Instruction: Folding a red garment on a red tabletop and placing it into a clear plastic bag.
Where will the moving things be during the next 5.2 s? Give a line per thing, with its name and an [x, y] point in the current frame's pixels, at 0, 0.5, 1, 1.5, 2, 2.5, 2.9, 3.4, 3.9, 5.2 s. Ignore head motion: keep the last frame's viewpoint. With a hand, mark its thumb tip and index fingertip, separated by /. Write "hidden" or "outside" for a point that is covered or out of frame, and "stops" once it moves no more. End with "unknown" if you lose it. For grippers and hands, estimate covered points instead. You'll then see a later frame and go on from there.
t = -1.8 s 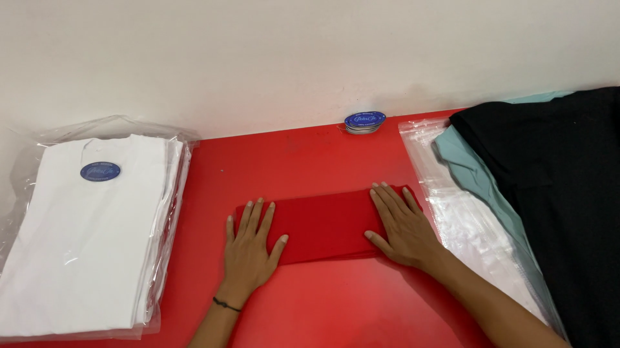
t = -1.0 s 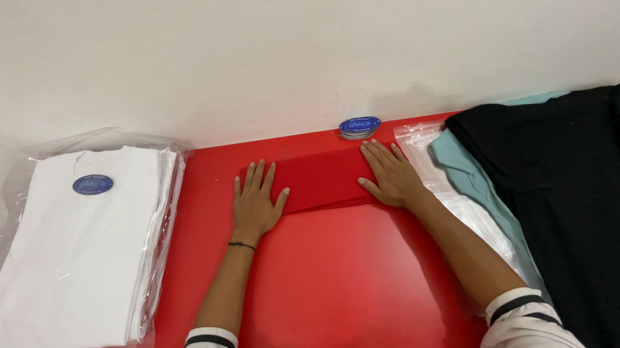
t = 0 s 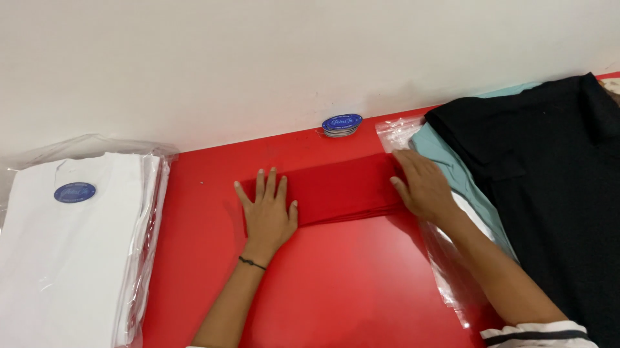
clear plastic bag: hidden hidden hidden [458, 220] [451, 222] [455, 220] [453, 217] [380, 231] [312, 250] [307, 256]
light blue shirt: [457, 176] [458, 176] [482, 169] [506, 164] [508, 162] [508, 160] [485, 156] [453, 174] stops
left hand: [295, 203]/[286, 178] [412, 215]/[414, 195] [445, 219]/[445, 205] [478, 203]/[475, 184] [474, 198]/[467, 190] [465, 194]/[460, 192] [427, 190]/[431, 175] [321, 195]/[320, 161] [217, 205]/[230, 184] [224, 227]/[204, 206]
right hand: [390, 178]/[395, 154] [460, 191]/[460, 174] [514, 172]/[518, 167] [539, 183]/[521, 173] [530, 180]/[527, 170] [526, 178]/[529, 165] [500, 185]/[502, 170] [435, 208]/[433, 190] [345, 279]/[332, 248] [346, 186]/[356, 187]

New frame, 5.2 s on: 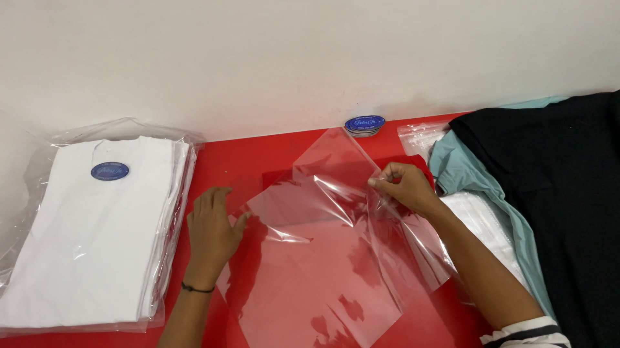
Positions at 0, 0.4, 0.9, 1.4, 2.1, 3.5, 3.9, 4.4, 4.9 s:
clear plastic bag: [325, 249] [322, 243] [289, 248] [285, 250] [298, 246] [284, 248] [290, 247] [298, 252] [299, 252]
left hand: [247, 215]/[230, 193] [270, 244]/[262, 209] [334, 205]/[327, 201] [327, 208]/[325, 206] [300, 204]/[299, 204] [260, 229]/[249, 208] [256, 233]/[246, 212] [256, 234]/[254, 217] [256, 233]/[256, 216]
right hand: [368, 184]/[377, 185] [372, 190]/[385, 191] [343, 219]/[358, 213] [353, 208]/[356, 213] [387, 188]/[390, 172] [344, 248]/[340, 245] [340, 244]/[322, 224] [329, 249]/[309, 241] [307, 262]/[286, 229]

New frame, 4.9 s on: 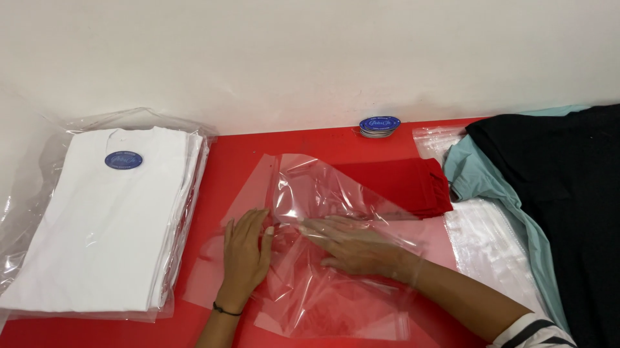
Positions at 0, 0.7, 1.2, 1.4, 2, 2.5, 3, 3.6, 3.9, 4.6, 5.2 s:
clear plastic bag: [310, 251] [322, 252] [317, 255] [316, 255] [318, 258] [318, 255] [324, 255] [328, 253] [330, 247] [300, 228] [292, 227]
left hand: [268, 230]/[269, 212] [240, 223]/[241, 213] [231, 218]/[233, 212] [229, 220]/[231, 213] [219, 220]/[221, 212] [222, 220]/[220, 212] [230, 219]/[234, 206] [241, 224]/[240, 222] [237, 223]/[234, 220] [237, 221]/[222, 200] [276, 217]/[272, 205]
right hand: [319, 262]/[299, 228] [310, 246]/[309, 214] [296, 268]/[277, 233] [284, 256]/[278, 235] [273, 269]/[266, 220] [275, 281]/[255, 256] [283, 297]/[249, 242] [295, 279]/[269, 244] [338, 249]/[316, 228] [350, 270]/[325, 209] [351, 236]/[340, 213]

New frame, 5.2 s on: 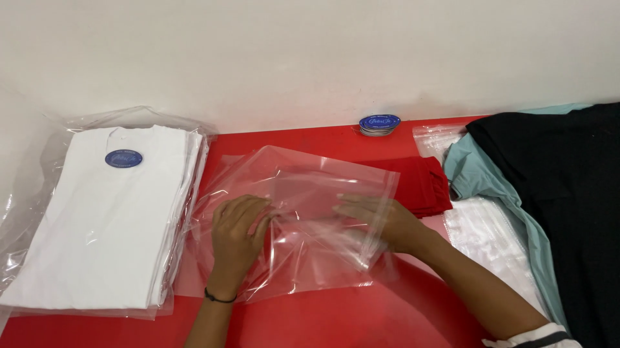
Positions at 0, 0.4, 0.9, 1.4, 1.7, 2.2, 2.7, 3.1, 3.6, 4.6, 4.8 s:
folded red garment: [363, 189] [359, 190] [395, 222] [409, 241] [430, 248] [448, 257] [457, 248] [451, 249] [453, 244] [424, 279] [413, 271]
left hand: [275, 214]/[271, 202] [270, 215]/[266, 204] [274, 216]/[269, 203] [277, 219]/[273, 202] [277, 219]/[274, 201] [280, 215]/[276, 198] [276, 212]/[277, 195] [281, 216]/[278, 195] [281, 214]/[283, 198] [278, 205]/[285, 192] [289, 207]/[289, 185]
right hand: [349, 234]/[339, 211] [405, 175]/[401, 164] [404, 234]/[414, 193] [392, 226]/[398, 195] [412, 209]/[414, 211] [436, 223]/[425, 201] [477, 230]/[452, 199] [465, 238]/[430, 201] [473, 228]/[442, 193] [434, 260]/[401, 226] [426, 263]/[393, 227]

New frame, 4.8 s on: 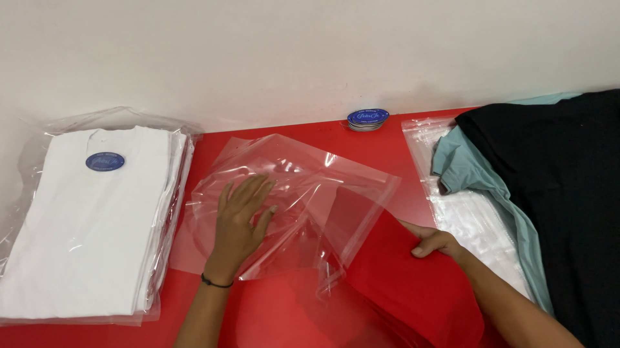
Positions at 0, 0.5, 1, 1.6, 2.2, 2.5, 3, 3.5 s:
folded red garment: [402, 266] [403, 258] [402, 247] [399, 233] [380, 248] [363, 248] [379, 265] [362, 253]
clear plastic bag: [283, 213] [279, 204] [277, 206] [277, 205] [283, 210] [290, 218] [315, 229] [316, 230]
left hand: [276, 206]/[275, 184] [293, 267]/[293, 248] [273, 259]/[290, 255] [265, 257]/[285, 255] [277, 256]/[249, 219] [291, 270]/[260, 221] [276, 251]/[249, 222] [278, 252]/[242, 216]
right hand: [414, 258]/[381, 223] [415, 243]/[380, 210] [410, 222]/[380, 195] [408, 207]/[382, 181] [383, 223]/[364, 195] [350, 220]/[332, 194] [378, 242]/[363, 213] [350, 217]/[347, 192]

